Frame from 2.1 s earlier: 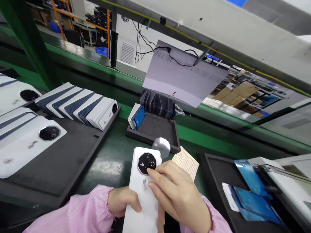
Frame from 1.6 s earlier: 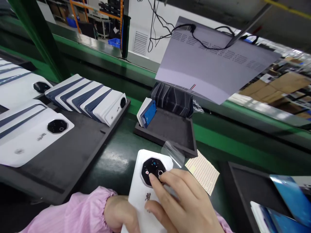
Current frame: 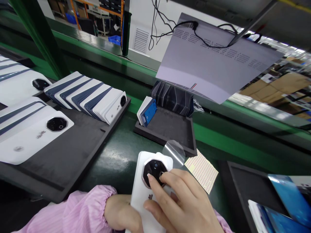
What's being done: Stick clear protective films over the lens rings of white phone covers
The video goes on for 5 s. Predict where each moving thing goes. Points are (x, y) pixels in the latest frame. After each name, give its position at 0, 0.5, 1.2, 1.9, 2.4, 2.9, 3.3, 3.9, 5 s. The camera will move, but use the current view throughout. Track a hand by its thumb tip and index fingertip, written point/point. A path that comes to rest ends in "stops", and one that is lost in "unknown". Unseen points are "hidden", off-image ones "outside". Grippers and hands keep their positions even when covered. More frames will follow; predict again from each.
white phone cover: (148, 199) (150, 203) (164, 192) (171, 204) (169, 200) (167, 196) stops
clear round protective film: (174, 153) (178, 155) (203, 162) (206, 165) (204, 163) (207, 164) (206, 163) (208, 165) (207, 161)
left hand: outside outside (155, 205)/(179, 221) (161, 223)/outside (164, 221)/outside (162, 216)/outside (166, 215)/outside (163, 218)/outside (163, 214)/(192, 206)
right hand: (149, 196)/(148, 178) (155, 205)/(154, 183) (183, 181)/(175, 164) (188, 189)/(183, 172) (203, 192)/(211, 173) (189, 227)/(178, 188) (186, 224)/(175, 184) (185, 227)/(177, 186) (237, 225)/(225, 199)

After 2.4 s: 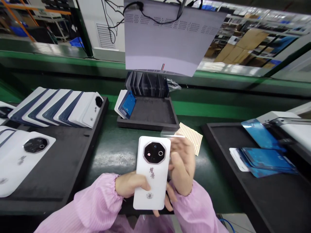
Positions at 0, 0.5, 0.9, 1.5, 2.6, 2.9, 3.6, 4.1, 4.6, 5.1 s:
clear round protective film: (170, 133) (171, 132) (170, 132) (171, 133) (169, 130) (171, 132) (168, 133) (169, 133) (167, 128) (169, 132)
left hand: (150, 190)/(176, 192) (150, 188)/(170, 197) (154, 186)/(170, 196) (153, 189)/(167, 199) (149, 186)/(173, 170) (149, 188)/(169, 194) (150, 189)/(170, 192) (153, 189)/(168, 197) (148, 184)/(173, 163) (150, 188)/(175, 168)
right hand: (174, 155)/(176, 138) (161, 184)/(153, 160) (159, 183)/(152, 158) (158, 186)/(152, 159) (196, 169)/(183, 153) (161, 173)/(153, 158) (158, 176)/(152, 158) (157, 183)/(151, 161) (179, 155)/(179, 145) (179, 146)/(181, 131)

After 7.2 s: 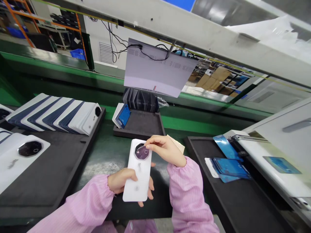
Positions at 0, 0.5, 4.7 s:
white phone cover: (138, 170) (138, 170) (116, 110)
left hand: (138, 179)/(155, 164) (138, 180)/(154, 165) (117, 156)/(116, 144)
right hand: (147, 146)/(145, 148) (146, 145)/(144, 147) (113, 110)/(115, 107)

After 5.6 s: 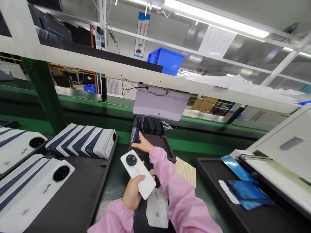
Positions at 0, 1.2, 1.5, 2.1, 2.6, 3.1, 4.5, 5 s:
white phone cover: (136, 135) (151, 137) stops
white phone cover: (138, 174) (164, 197) (161, 195) (157, 187) (164, 195) (163, 194) (165, 197) (165, 196)
clear round protective film: (131, 160) (170, 179) (173, 178) (182, 195) (182, 181) (182, 180) (175, 213) (175, 211)
left hand: (146, 176)/(142, 164) (163, 183)/(174, 203) (165, 185)/(169, 195) (147, 170)/(170, 187) (152, 176)/(180, 205) (153, 176)/(180, 207) (157, 180)/(175, 195) (157, 180)/(176, 194)
right hand: (132, 146)/(138, 131) (171, 172)/(172, 171) (175, 172)/(176, 171) (185, 196)/(190, 189) (190, 173)/(193, 171) (189, 173)/(192, 170) (183, 205)/(183, 213) (185, 205)/(185, 211)

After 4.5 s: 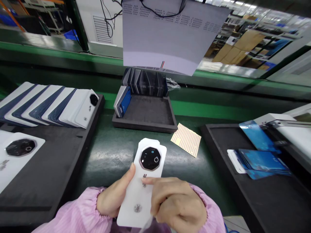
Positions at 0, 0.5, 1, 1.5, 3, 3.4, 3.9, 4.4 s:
white phone cover: (142, 184) (143, 185) (143, 184) (143, 183) (139, 179) (136, 174) (139, 175) (138, 176)
clear round protective film: (146, 226) (147, 225) (145, 221) (151, 225) hidden (169, 171) (180, 164) hidden
yellow sheet of small stickers: (186, 140) (186, 140) (186, 140) (186, 140) (186, 140) (186, 140) (186, 140) (183, 134)
left hand: (134, 162)/(159, 180) (134, 163)/(159, 179) (137, 162)/(158, 179) (135, 161)/(159, 177) (126, 155)/(160, 187) (124, 152)/(160, 166) (130, 153)/(159, 170) (130, 153)/(158, 173)
right hand: (164, 210)/(160, 229) (167, 212)/(163, 229) (165, 209)/(159, 228) (172, 222)/outside outside (178, 166)/(179, 167) (190, 159)/(187, 158) (185, 120)/(185, 117)

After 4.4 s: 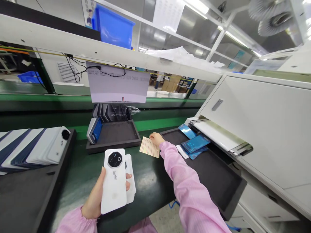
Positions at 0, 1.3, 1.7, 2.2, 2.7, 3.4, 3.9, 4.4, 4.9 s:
white phone cover: (114, 181) (164, 174) (164, 173) (165, 172) (132, 175) (118, 180) stops
clear round protective film: hidden hidden hidden hidden (146, 175) (132, 180) (130, 176) (129, 170) (129, 166)
yellow sheet of small stickers: (150, 147) (159, 164) (159, 164) (159, 164) (146, 162) stops
left hand: (107, 166)/(128, 173) (165, 179)/(173, 174) (165, 179)/(172, 170) (164, 175)/(172, 174) (122, 164)/(145, 171) (107, 169)/(134, 179) (106, 169)/(132, 176) (109, 170)/(131, 174) (111, 173)/(132, 177)
right hand: (148, 136)/(148, 134) (156, 155)/(157, 155) (157, 155)/(157, 155) (156, 153)/(158, 154) (149, 164)/(151, 166) (129, 162)/(128, 165) (126, 162)/(124, 165) (124, 163)/(122, 168) (124, 163)/(122, 165)

